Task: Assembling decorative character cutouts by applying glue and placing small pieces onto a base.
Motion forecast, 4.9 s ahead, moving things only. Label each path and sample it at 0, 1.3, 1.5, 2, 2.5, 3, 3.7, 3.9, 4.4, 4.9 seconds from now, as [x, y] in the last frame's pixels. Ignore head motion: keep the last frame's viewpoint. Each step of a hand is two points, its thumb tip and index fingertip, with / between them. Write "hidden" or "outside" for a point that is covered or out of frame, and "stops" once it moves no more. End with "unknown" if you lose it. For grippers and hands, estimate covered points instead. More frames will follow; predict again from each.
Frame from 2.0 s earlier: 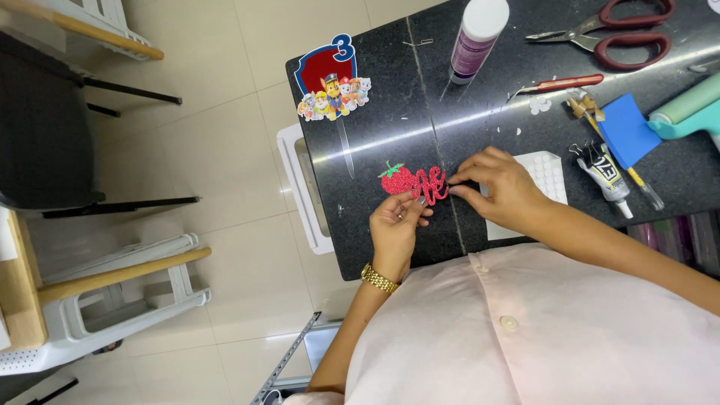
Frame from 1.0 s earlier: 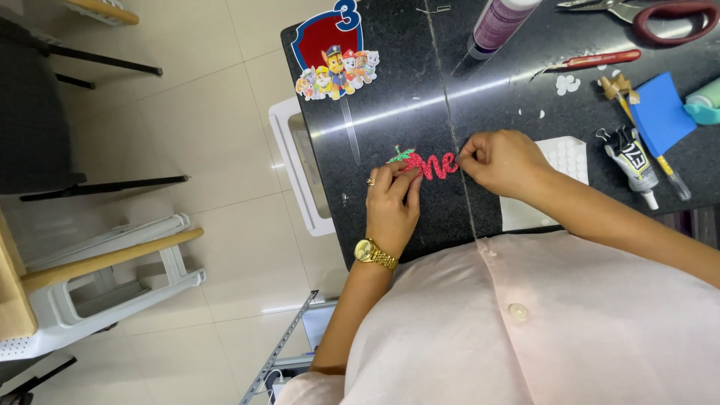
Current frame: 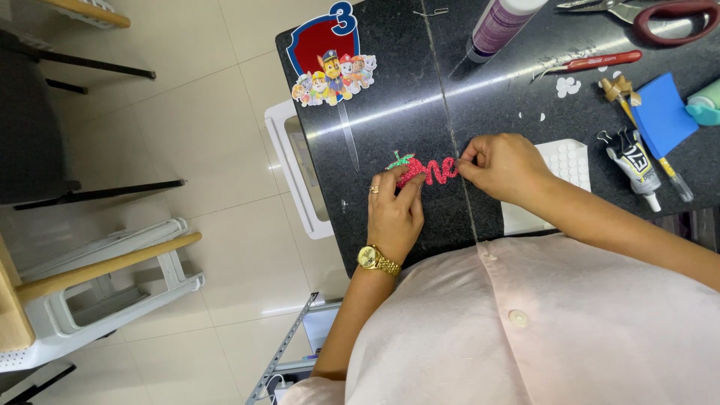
cursive 'ne' cutout, red glitter with white back: [440, 171] [481, 126] [477, 130] stops
scissors with dark red handles: [636, 15] [636, 15] [636, 15] [636, 15] [636, 15] [636, 15] [640, 5] [673, 9] [560, 195] [543, 199]
small white adhesive foam dot: hidden hidden hidden hidden hidden [531, 173] [474, 158] [462, 157] [483, 139] [482, 144]
left hand: [417, 184]/[424, 176] [466, 199]/[467, 196] [490, 196]/[489, 193] [530, 207]/[530, 182] [528, 209]/[531, 182] [525, 180]/[528, 176] [471, 169]/[471, 164] [459, 166]/[461, 161] [479, 147]/[479, 146] [477, 151]/[474, 155]
right hand: [461, 167]/[469, 168] [505, 134]/[519, 139] [534, 117]/[543, 115] [555, 165]/[550, 165] [549, 164]/[550, 165] [529, 173]/[526, 167] [663, 17]/outside [711, 32]/outside [560, 214]/[536, 184] [541, 215]/[522, 185]

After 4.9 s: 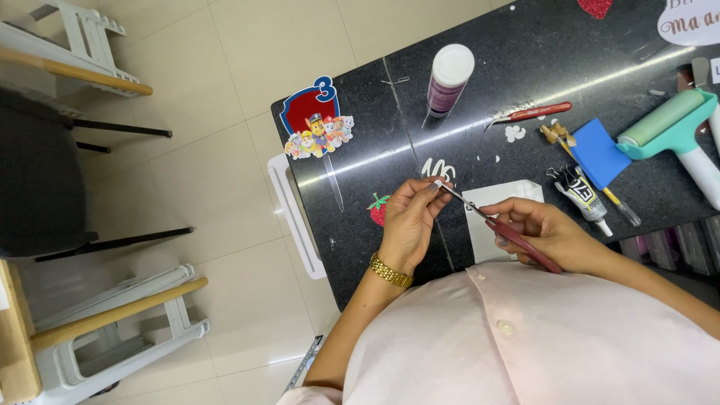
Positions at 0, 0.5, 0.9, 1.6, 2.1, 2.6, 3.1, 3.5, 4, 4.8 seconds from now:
scissors with dark red handles: [498, 226] [499, 226] [499, 226] [502, 223] [502, 225] [503, 220] [509, 217] [512, 221] [506, 216] [593, 54]
small white adhesive foam dot: [439, 182] [441, 182] [440, 184] [444, 183] [444, 185] [444, 187] hidden hidden hidden [430, 167]
left hand: [435, 188]/[432, 191] [437, 188]/[433, 191] [437, 188]/[433, 192] [443, 192]/[445, 191] [445, 192]/[447, 193] [445, 194]/[446, 192] [426, 197]/[426, 184] [442, 202]/[459, 196] [440, 201]/[466, 186] [426, 172]/[408, 162]
right hand: [498, 241]/[481, 215] [497, 243]/[482, 216] [499, 240]/[484, 216] [497, 246]/[483, 211] [498, 242]/[486, 209] [507, 238]/[492, 207] [522, 244]/[505, 201] [526, 244]/[501, 205] [527, 246]/[499, 198] [613, 72]/[613, 43]

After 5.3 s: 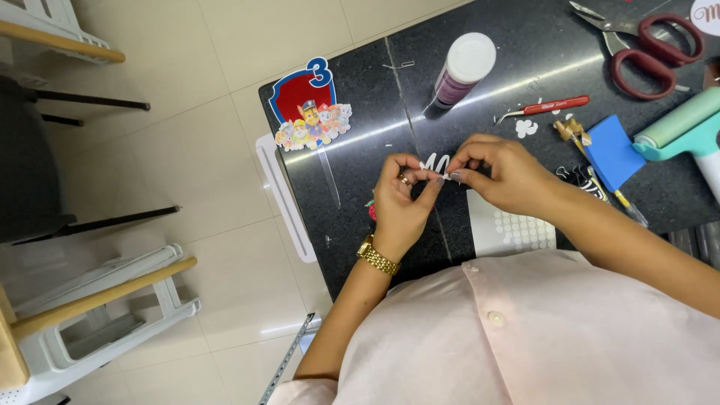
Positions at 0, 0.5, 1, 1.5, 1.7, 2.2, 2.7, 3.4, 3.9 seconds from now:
cursive 'ne' cutout, red glitter with white back: [435, 164] [435, 164] [435, 164] [437, 167] [438, 167] [437, 167] [439, 168] [443, 174] [448, 182]
left hand: [438, 179]/[418, 166] [422, 172]/[411, 162] [425, 167]/[415, 160] [417, 170]/[413, 168] [422, 171]/[414, 167] [427, 173]/[415, 168] [427, 173]/[415, 169] [429, 176]/[411, 162] [439, 180]/[416, 159]
right hand: [454, 176]/[452, 172] [454, 159]/[453, 158] [446, 168]/[446, 167] [442, 158]/[442, 157] [445, 155]/[446, 151] [447, 161]/[449, 158] [448, 161]/[450, 155] [456, 137]/[445, 137] [435, 148]/[431, 145]

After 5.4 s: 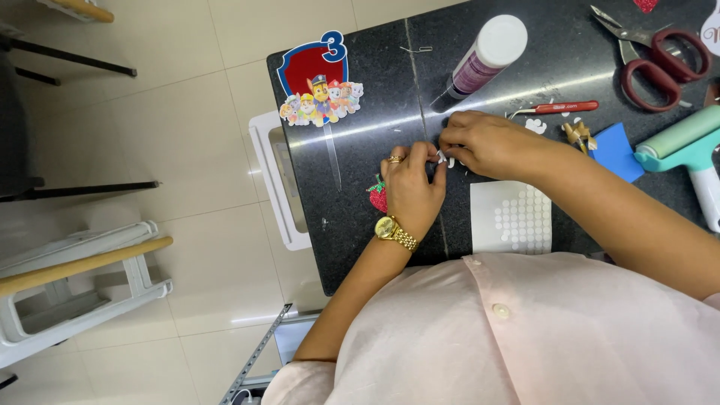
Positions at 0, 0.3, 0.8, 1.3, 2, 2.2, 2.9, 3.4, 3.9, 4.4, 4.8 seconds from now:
left hand: [442, 166]/[434, 158] [441, 167]/[431, 156] [443, 165]/[430, 151] [443, 166]/[438, 149] [449, 164]/[445, 157] [448, 164]/[446, 159] [447, 166]/[448, 153] [447, 166]/[446, 153] [448, 164]/[443, 159] [428, 169]/[451, 155] [489, 224]/[489, 207]
right hand: [450, 150]/[450, 153] [446, 152]/[450, 151] [455, 139]/[449, 136] [445, 145]/[450, 145] [466, 154]/[470, 152] [467, 154]/[470, 153] [472, 149]/[471, 145] [467, 151]/[466, 150] [503, 130]/[485, 126] [552, 190]/[535, 184] [539, 189]/[535, 192]

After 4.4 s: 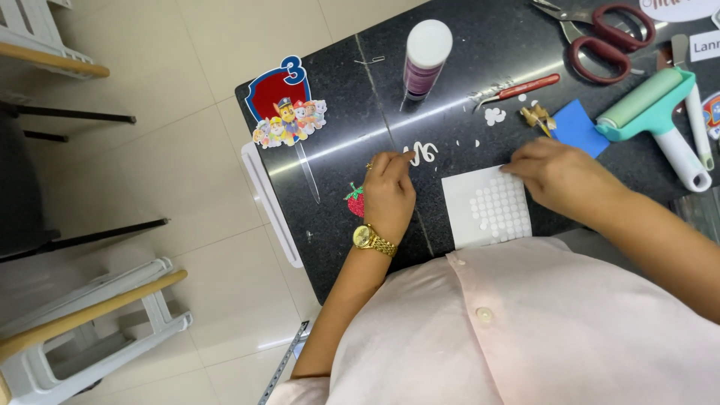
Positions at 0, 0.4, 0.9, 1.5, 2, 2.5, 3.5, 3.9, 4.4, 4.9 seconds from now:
scissors with dark red handles: [586, 32] [586, 32] [586, 32] [586, 32] [603, 23] [499, 230] [486, 235] [502, 239] [578, 38] [581, 43]
small white adhesive foam dot: hidden hidden [473, 190] [456, 199] [429, 191] [433, 188] [424, 199] [425, 194] [437, 199] [447, 201]
left hand: [395, 170]/[414, 154] [464, 215]/[461, 199] [463, 198]/[463, 193] [453, 202]/[453, 204] [427, 202]/[428, 196] [431, 197]/[433, 195] [424, 201]/[415, 208] [411, 197]/[408, 200] [388, 199]/[403, 181] [402, 192]/[415, 175]
right hand: [520, 174]/[504, 171] [508, 175]/[504, 178] [486, 192]/[483, 189] [496, 171]/[478, 158] [619, 51]/[622, 5] [512, 245]/[482, 225] [490, 253]/[469, 228] [520, 257]/[487, 235] [588, 59]/[593, 31] [446, 201]/[445, 199]

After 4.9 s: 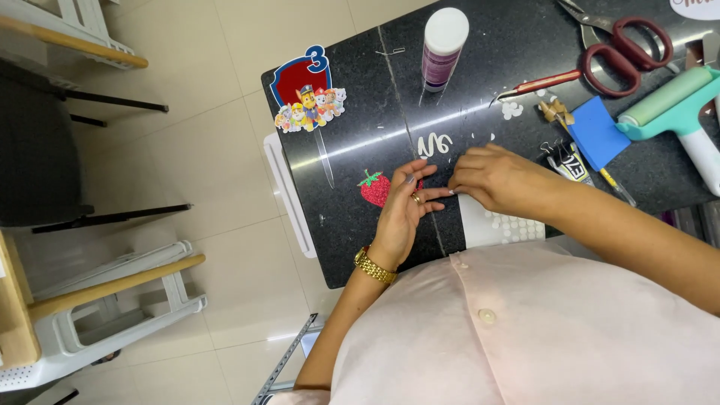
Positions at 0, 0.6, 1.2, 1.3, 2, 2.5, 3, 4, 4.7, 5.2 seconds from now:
small white adhesive foam dot: [454, 190] [437, 164] hidden hidden hidden hidden hidden hidden hidden hidden
left hand: [410, 178]/[425, 164] [435, 170]/[418, 145] [425, 175]/[433, 151] [425, 177]/[432, 151] [422, 188]/[433, 159] [429, 188]/[438, 160] [412, 176]/[422, 151] [424, 191]/[426, 161] [424, 193]/[427, 164] [430, 195]/[428, 163]
right hand: [454, 190]/[453, 189] [442, 159]/[444, 158] [442, 140]/[445, 141] [442, 142]/[446, 143] [439, 143]/[445, 142] [472, 134]/[471, 132] [443, 132]/[450, 122] [443, 142]/[441, 140] [440, 142]/[440, 143] [441, 137]/[439, 137]

